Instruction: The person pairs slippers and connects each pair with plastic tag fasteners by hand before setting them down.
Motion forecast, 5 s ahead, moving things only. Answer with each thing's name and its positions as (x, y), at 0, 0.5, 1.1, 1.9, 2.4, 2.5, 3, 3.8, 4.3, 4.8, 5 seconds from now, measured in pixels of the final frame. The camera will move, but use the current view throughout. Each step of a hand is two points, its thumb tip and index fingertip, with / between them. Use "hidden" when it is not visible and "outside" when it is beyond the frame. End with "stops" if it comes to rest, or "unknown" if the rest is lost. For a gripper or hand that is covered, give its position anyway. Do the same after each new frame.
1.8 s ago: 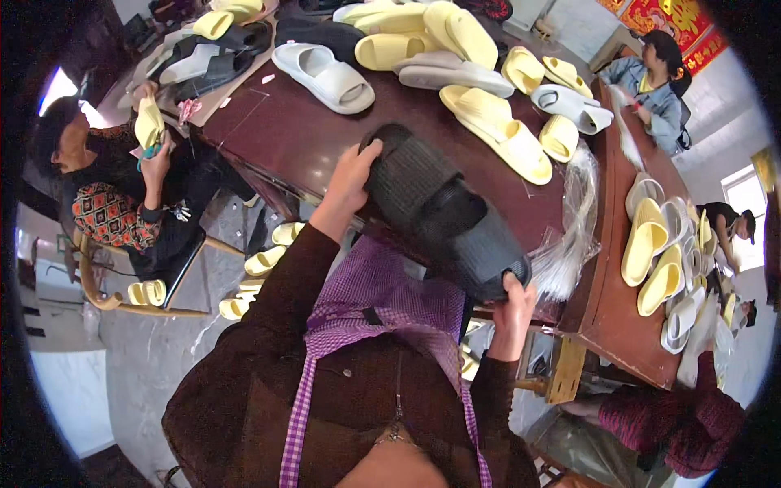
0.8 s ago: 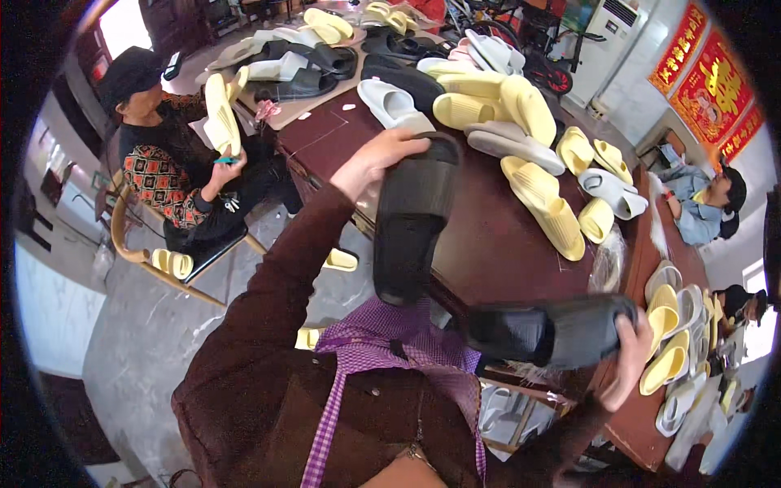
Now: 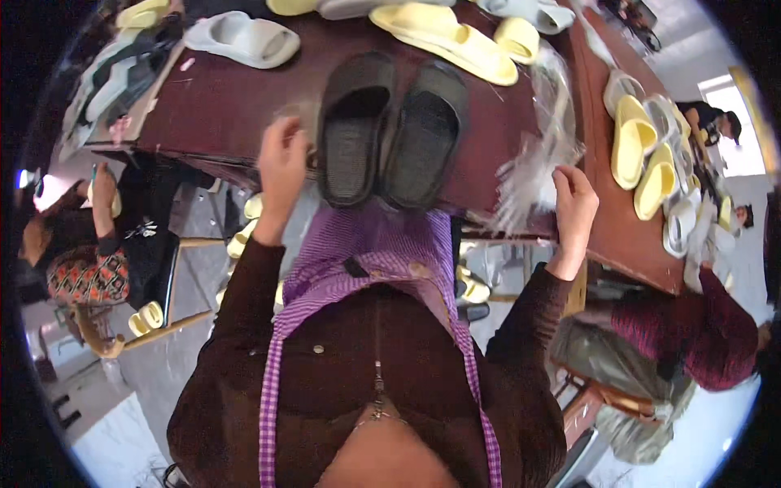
clear plastic tag fastener: hidden hidden hidden (459, 207) (452, 198) (437, 197) (401, 219) (326, 265) (381, 234) (440, 187) (433, 234)
left hand: (301, 133)/(298, 120) (332, 186)/(329, 174) (448, 224)/(449, 215) (440, 235)/(439, 233) (411, 221)/(414, 220) (391, 220)/(395, 219) (274, 217)/(274, 214) (344, 198)/(352, 196) (399, 201)/(386, 208) (418, 207)/(431, 186) (415, 231)/(417, 218)
right hand: (559, 173)/(561, 166) (525, 249)/(530, 248) (489, 268)/(488, 273) (482, 243)/(483, 232) (515, 171)/(516, 166) (517, 169)/(518, 165) (528, 169)/(529, 163) (485, 183)/(470, 160) (447, 177)/(439, 160) (513, 183)/(511, 170) (486, 211)/(482, 208)

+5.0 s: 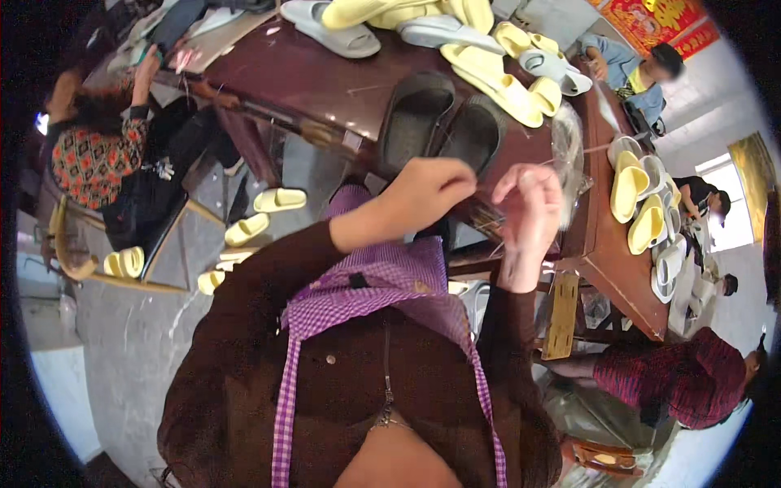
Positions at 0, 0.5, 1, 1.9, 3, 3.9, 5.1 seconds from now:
black slipper: (415, 120) (415, 120) (415, 120) (415, 120) (412, 121) (418, 111) (410, 157)
black slipper: (472, 140) (472, 140) (472, 140) (472, 140) (472, 140) (472, 140) (453, 175)
clear plastic tag fastener: (484, 192) (452, 193) (470, 139) (466, 121) (443, 86) (454, 77) (468, 82)
left hand: (470, 187)/(471, 180) (441, 208)/(437, 204) (457, 139)/(446, 139) (453, 135)/(445, 134) (443, 115)/(441, 111) (444, 105)/(445, 96) (461, 79)/(463, 83)
right hand: (530, 175)/(526, 174) (469, 192)/(468, 197) (488, 138)/(482, 142) (489, 114)/(498, 111) (435, 71)/(435, 75) (460, 64)/(456, 66) (471, 84)/(470, 88)

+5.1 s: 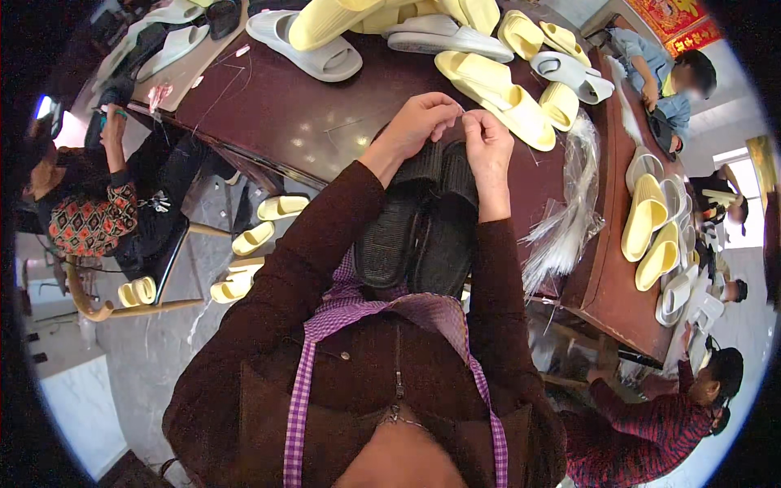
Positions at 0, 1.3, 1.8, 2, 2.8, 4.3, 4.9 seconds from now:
black slipper: (398, 210) (396, 215) (393, 208) (404, 192) hidden (677, 196) (677, 196)
black slipper: (448, 222) (451, 225) (451, 218) (461, 212) hidden (686, 255) (686, 255)
yellow slipper: (478, 81) (478, 81) (478, 81) (478, 81) hidden (422, 166) (423, 137)
yellow slipper: (525, 118) (525, 118) (525, 118) (525, 118) hidden (453, 247) (452, 255)
left hand: (457, 109)/(460, 113) (455, 112)/(459, 114) (434, 98)/(435, 91) (414, 99)/(420, 90) (217, 242)/outside (404, 102)/(409, 108) (398, 66)/(392, 66)
right hand: (469, 116)/(468, 119) (478, 118)/(480, 117) (424, 199)/(446, 208) (440, 189)/(455, 202) (642, 183)/(642, 176) (471, 246)/(484, 228) (478, 258)/(487, 248)

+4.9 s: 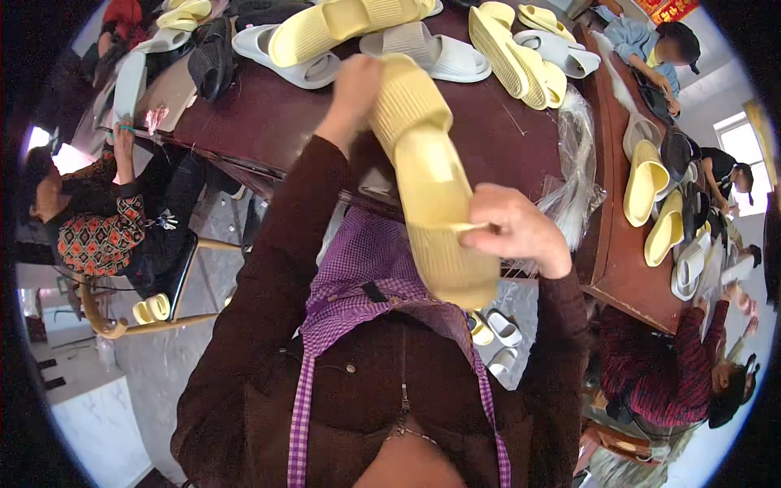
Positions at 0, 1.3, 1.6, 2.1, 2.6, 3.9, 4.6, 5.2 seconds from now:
yellow slipper: (412, 128) (396, 163) stops
yellow slipper: (448, 238) (461, 184) stops
clear plastic tag fastener: hidden hidden hidden hidden hidden (544, 283) (562, 291) (456, 261)
left hand: (379, 62)/(373, 64) (420, 149)/(421, 128) (440, 206)/(450, 186) (446, 216)/(455, 196) (448, 228)/(458, 210) (461, 248)/(470, 235) (521, 270)/(540, 251) (433, 268)/(440, 257)
right hand: (474, 237)/(482, 227) (490, 300)/(487, 291) (552, 234)/(556, 229) (544, 228)/(547, 228) (540, 220)/(542, 217) (555, 280)/(556, 278) (586, 315)/(585, 310) (506, 254)/(495, 235)

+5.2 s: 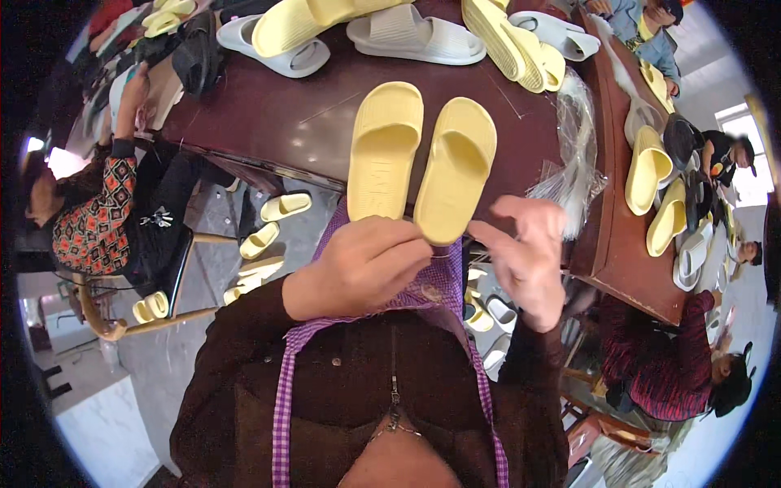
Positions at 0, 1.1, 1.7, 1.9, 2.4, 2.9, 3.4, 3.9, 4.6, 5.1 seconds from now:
yellow slipper: (383, 155) (383, 155) (383, 155) (383, 155) (383, 155) (383, 155) (383, 155) (388, 149) (388, 174) (382, 180)
yellow slipper: (455, 171) (455, 171) (455, 171) (455, 171) (455, 171) (455, 171) (455, 171) (455, 171) (443, 178) (436, 183)
clear plastic tag fastener: (447, 254) (388, 252) (440, 151) (433, 151) (452, 119) (504, 114) (490, 84) (412, 67) (435, 74) (424, 92)
left hand: (422, 261)/(429, 249) (369, 260)/(374, 248) (423, 174)/(421, 169) (421, 164)/(419, 160) (416, 157)/(417, 149) (418, 155)/(417, 147) (423, 154)/(418, 146) (424, 152)/(422, 142) (423, 78)/(429, 77) (418, 83)/(426, 83)
right hand: (500, 245)/(488, 224) (426, 256)/(413, 244) (467, 163)/(461, 150) (510, 120)/(509, 120) (482, 91)/(485, 95) (514, 86)/(518, 94) (483, 87)/(485, 97) (416, 75)/(415, 79) (431, 86)/(427, 86) (428, 94)/(426, 95)

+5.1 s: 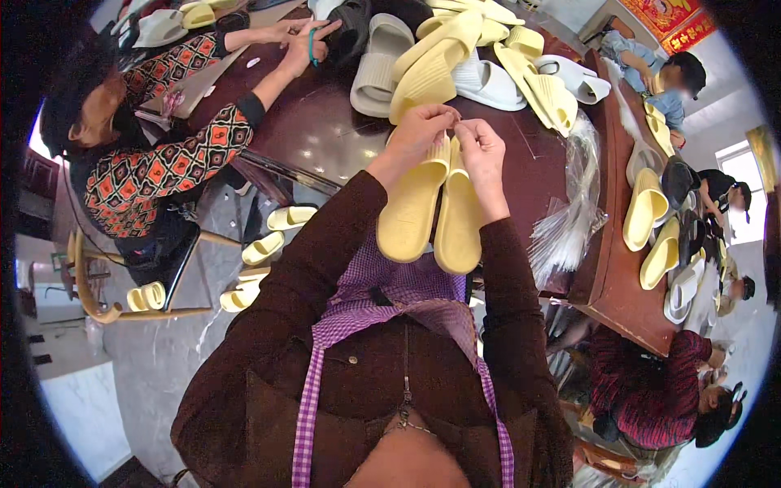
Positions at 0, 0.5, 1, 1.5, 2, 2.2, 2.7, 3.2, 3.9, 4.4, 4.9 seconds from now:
yellow slipper: (412, 199) (415, 197) (417, 194) (418, 191) (417, 194) (417, 194) (418, 191) (446, 195) (677, 167) (692, 186) (692, 186)
yellow slipper: (458, 207) (459, 206) (462, 205) (462, 205) (462, 207) (464, 206) (465, 205) (494, 201) (704, 194) hidden hidden
nested pair of yellow slippers: (434, 66) (434, 66) (434, 66) (434, 66) (434, 66) (434, 66) (434, 66) (434, 66) (445, 69) (477, 138) (471, 186)
left hand: (452, 116)/(459, 116) (455, 118)/(461, 120) (456, 119)/(462, 121) (457, 120)/(461, 122) (458, 129)/(459, 131) (452, 121)/(456, 122) (449, 119)/(454, 117) (419, 161)/(420, 150) (398, 103)/(398, 97) (396, 169)/(406, 157) (410, 172)/(414, 180)
right hand: (460, 126)/(458, 127) (461, 130)/(460, 135) (463, 130)/(463, 133) (464, 128)/(462, 132) (470, 127)/(470, 133) (463, 127)/(462, 133) (473, 123)/(471, 124) (467, 188)/(476, 194) (699, 185)/(698, 178) (563, 186)/(559, 174) (485, 244)/(486, 223)

